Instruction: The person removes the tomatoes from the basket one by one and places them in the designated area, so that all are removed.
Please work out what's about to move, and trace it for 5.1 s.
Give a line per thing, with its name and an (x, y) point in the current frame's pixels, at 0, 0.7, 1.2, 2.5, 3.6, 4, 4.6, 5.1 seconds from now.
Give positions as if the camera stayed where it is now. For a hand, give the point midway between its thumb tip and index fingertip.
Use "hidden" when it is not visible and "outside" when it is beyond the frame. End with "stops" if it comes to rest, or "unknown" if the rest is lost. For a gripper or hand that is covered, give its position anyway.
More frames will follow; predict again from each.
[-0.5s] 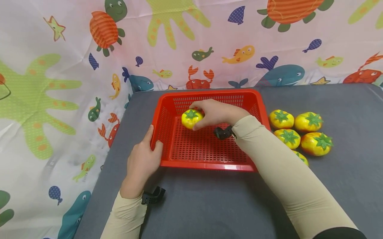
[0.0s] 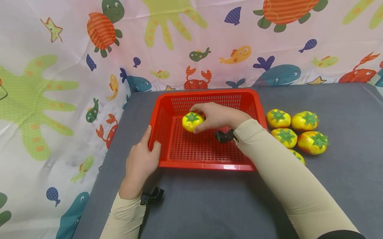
yellow tomato with green leaf top: (193, 122) (198, 128) (202, 131) (217, 133) (262, 137) (287, 139) (319, 151) (331, 162)
right hand: (193, 123) (198, 129) (202, 131) (217, 134) (262, 137) (287, 140) (317, 151) (326, 160)

